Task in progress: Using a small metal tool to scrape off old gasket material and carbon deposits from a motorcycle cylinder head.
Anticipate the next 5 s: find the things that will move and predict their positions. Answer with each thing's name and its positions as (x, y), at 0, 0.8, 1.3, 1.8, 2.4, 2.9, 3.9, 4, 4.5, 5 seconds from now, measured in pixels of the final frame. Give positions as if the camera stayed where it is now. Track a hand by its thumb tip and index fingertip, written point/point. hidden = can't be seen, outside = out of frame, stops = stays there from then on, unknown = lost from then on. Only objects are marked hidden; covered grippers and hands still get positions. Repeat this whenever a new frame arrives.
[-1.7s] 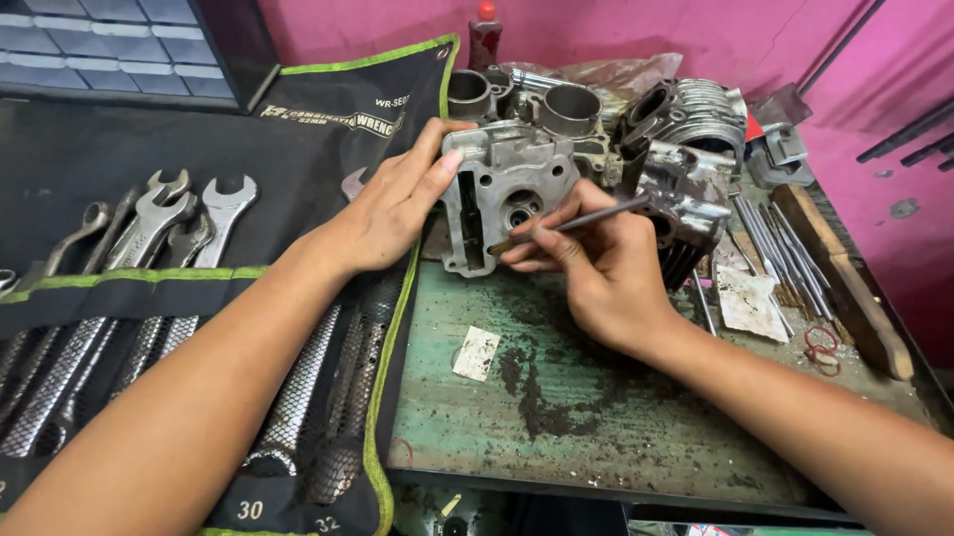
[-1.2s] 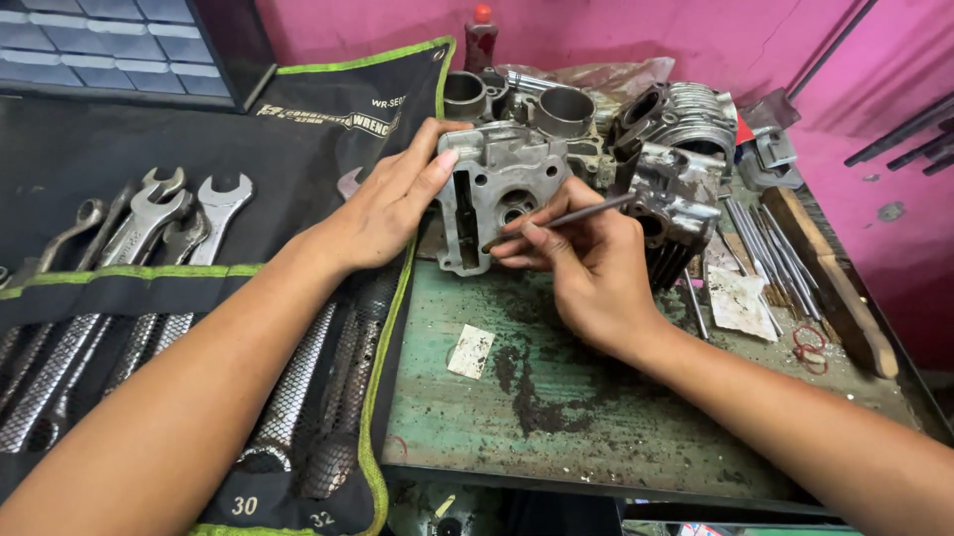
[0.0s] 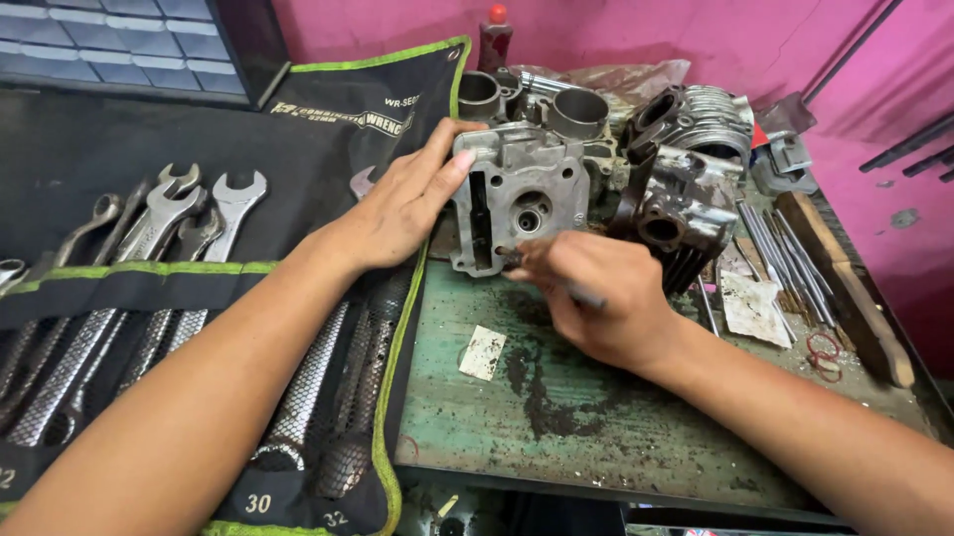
thin metal-handled brush tool: (552, 278) (534, 320) (538, 301) (543, 295) (549, 300) (566, 294) (581, 281) (587, 274) (586, 293) (577, 312)
left hand: (470, 158)/(492, 132) (464, 160)/(489, 136) (468, 156)/(494, 129) (467, 156)/(492, 128) (469, 159)/(489, 128) (483, 167)/(494, 133) (486, 159)/(486, 141) (489, 158)/(487, 139) (492, 176)/(488, 139) (495, 181)/(489, 139)
right hand: (524, 270)/(529, 279) (536, 330)/(512, 315) (517, 288)/(508, 307) (539, 293)/(523, 300) (531, 297)/(530, 305) (534, 294)/(530, 300) (570, 297)/(559, 285) (565, 292)/(555, 285) (575, 305)/(560, 299) (568, 321)/(559, 324)

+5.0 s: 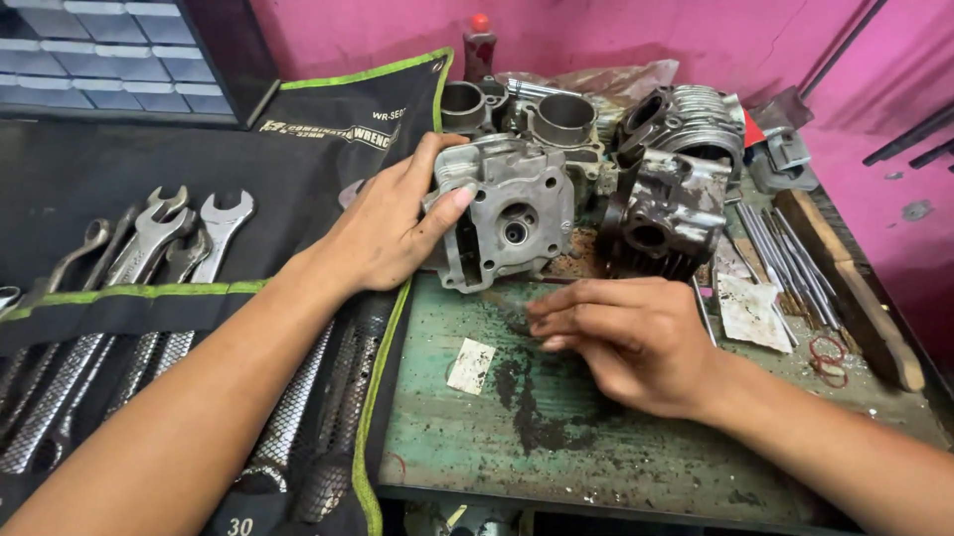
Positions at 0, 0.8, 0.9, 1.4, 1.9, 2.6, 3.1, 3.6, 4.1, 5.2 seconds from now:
thin metal-handled brush tool: (558, 323) (558, 291) (555, 287) (544, 308) (553, 309) (556, 316) (556, 303) (549, 306) (553, 308) (562, 312)
right hand: (548, 332)/(539, 336) (560, 316)/(550, 316) (565, 310)/(551, 309) (550, 337)/(533, 328) (546, 340)/(537, 326) (550, 338)/(544, 328) (550, 328)/(548, 319) (554, 334)/(542, 328) (549, 334)/(546, 331) (569, 340)/(557, 338)

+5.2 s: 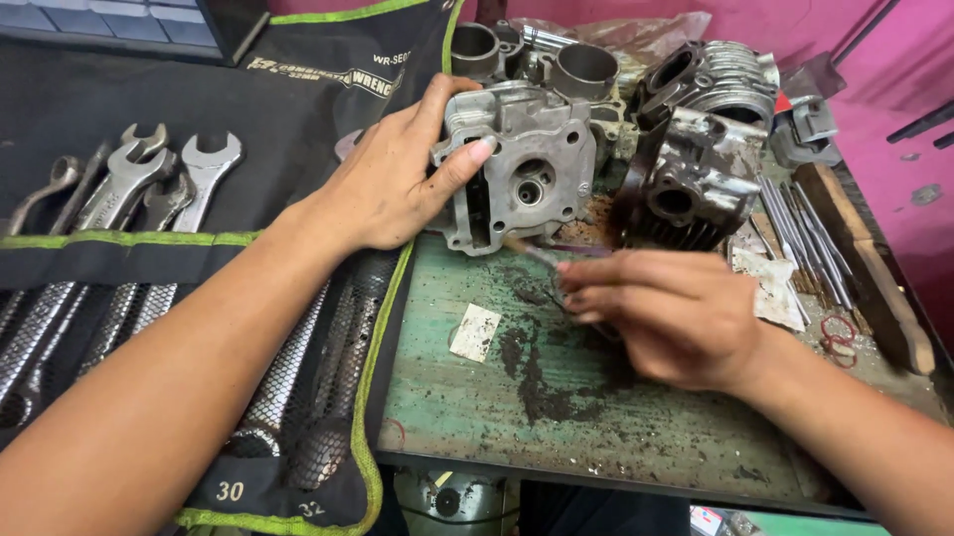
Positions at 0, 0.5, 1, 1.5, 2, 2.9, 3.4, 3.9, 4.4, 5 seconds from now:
thin metal-handled brush tool: (581, 277) (600, 242) (595, 260) (611, 248) (583, 254) (575, 265) (578, 263) (591, 263) (615, 251) (584, 265)
right hand: (589, 307)/(574, 304) (613, 268)/(597, 271) (603, 270)/(584, 282) (611, 264)/(601, 274) (582, 293)/(574, 287) (581, 310)/(568, 288) (609, 315)/(574, 287) (613, 298)/(584, 283) (628, 270)/(599, 270) (599, 291)/(571, 294)

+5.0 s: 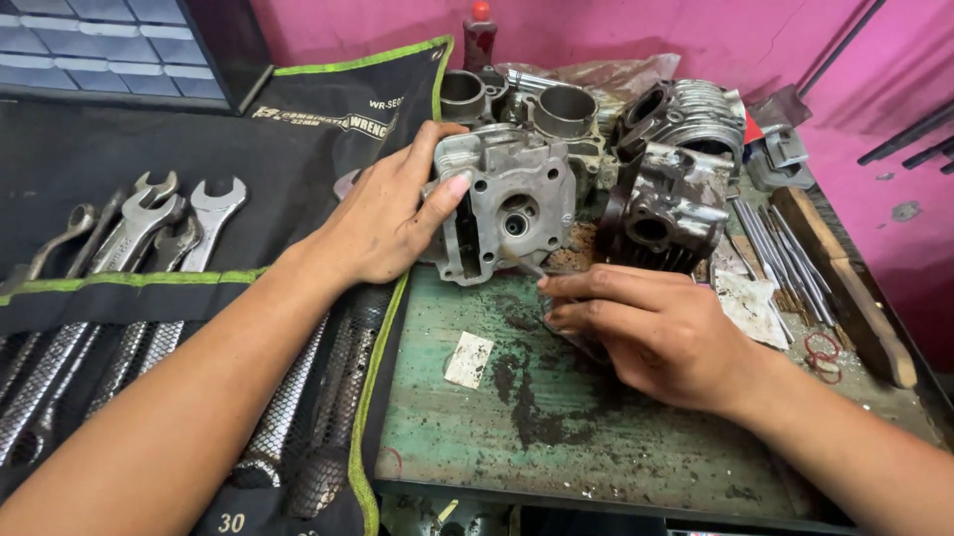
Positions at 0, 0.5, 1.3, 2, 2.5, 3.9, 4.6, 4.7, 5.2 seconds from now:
thin metal-handled brush tool: (566, 295) (585, 294) (564, 286) (570, 285) (575, 283) (604, 294) (571, 310) (578, 327) (612, 239)
left hand: (466, 180)/(466, 140) (467, 178)/(467, 141) (467, 178)/(468, 138) (469, 178)/(469, 136) (470, 178)/(468, 137) (470, 187)/(470, 135) (432, 154)/(470, 132) (431, 154)/(467, 128) (442, 151)/(467, 144)
right hand: (581, 319)/(556, 322) (595, 315)/(568, 313) (600, 330)/(550, 308) (608, 326)/(556, 309) (609, 310)/(560, 310) (571, 302)/(569, 315) (555, 333)/(554, 332) (555, 346)/(548, 342) (583, 236)/(564, 242)

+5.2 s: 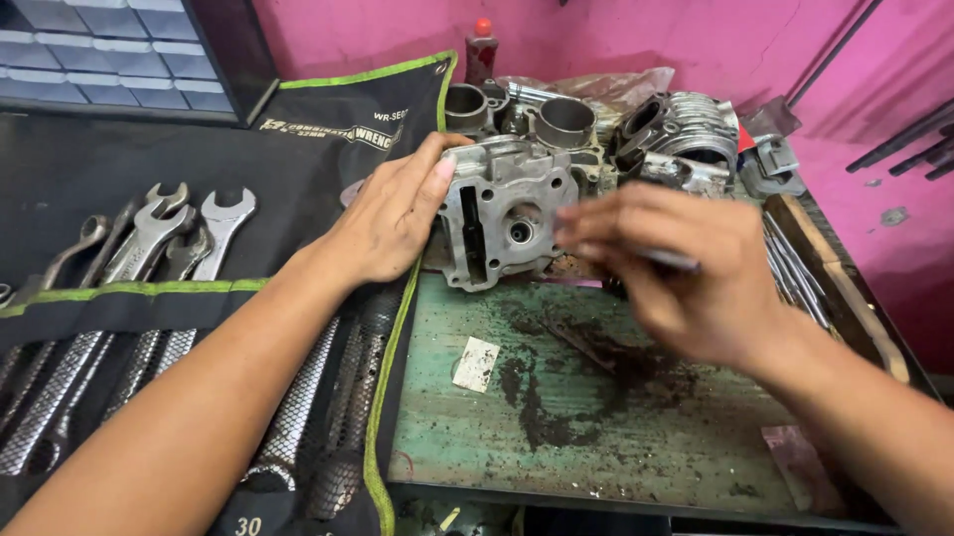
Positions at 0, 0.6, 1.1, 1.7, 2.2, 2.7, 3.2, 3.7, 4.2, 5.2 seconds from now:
silver motorcycle cylinder head: (508, 210) (508, 209) (505, 210) (505, 209) (509, 207) (508, 206) (508, 208) (509, 207) (510, 207) (471, 221)
thin metal-handled brush tool: (614, 243) (593, 239) (590, 219) (597, 140) (632, 142) (629, 127) (613, 144) (631, 110) (616, 106) (606, 277)
left hand: (449, 160)/(472, 153) (448, 157)/(473, 156) (446, 157)/(470, 154) (447, 159)/(469, 152) (449, 155)/(470, 155) (448, 157)/(470, 153) (448, 157)/(471, 152) (448, 157)/(471, 152) (506, 266)/(457, 168) (478, 221)/(480, 143)
right hand: (586, 240)/(569, 246) (558, 235)/(551, 247) (549, 210)/(550, 232) (562, 162)/(534, 172) (584, 180)/(579, 178) (600, 151)/(590, 139) (598, 165)/(590, 154) (609, 125)/(607, 107) (612, 128)/(611, 103) (637, 302)/(585, 280)

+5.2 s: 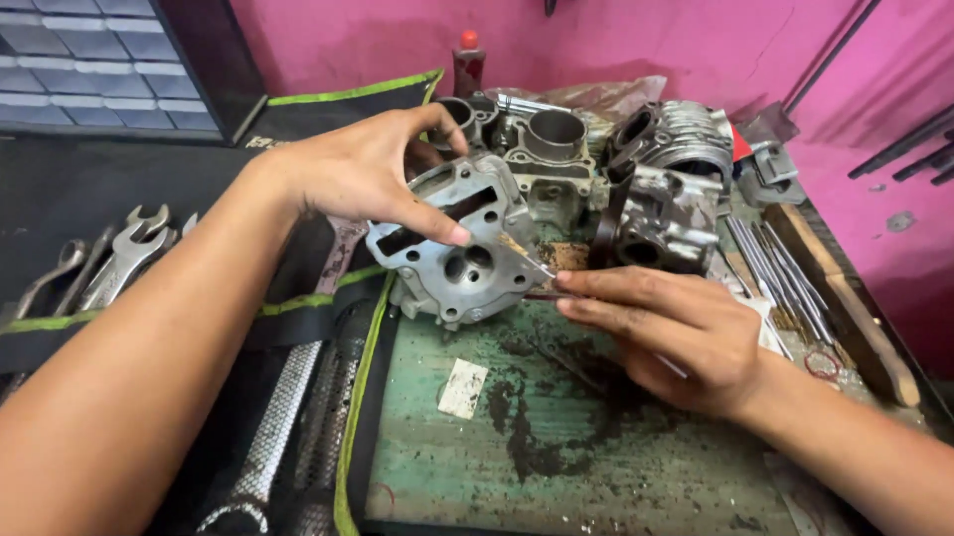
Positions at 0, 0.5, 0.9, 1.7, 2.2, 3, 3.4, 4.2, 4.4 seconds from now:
thin metal-handled brush tool: (590, 302) (610, 300) (628, 298) (631, 321) (631, 312) (639, 244) (629, 274) (626, 279) (642, 279)
left hand: (460, 242)/(464, 160) (466, 245)/(473, 166) (468, 209)/(475, 167) (457, 184)/(475, 170) (441, 160)/(468, 167) stops
right hand: (623, 329)/(569, 305) (650, 339)/(590, 326) (661, 296)/(593, 318) (642, 309)/(598, 334) (611, 325)/(584, 321) (588, 253)/(597, 254) (588, 279)/(590, 281) (592, 283)/(596, 303) (582, 287)/(603, 307)

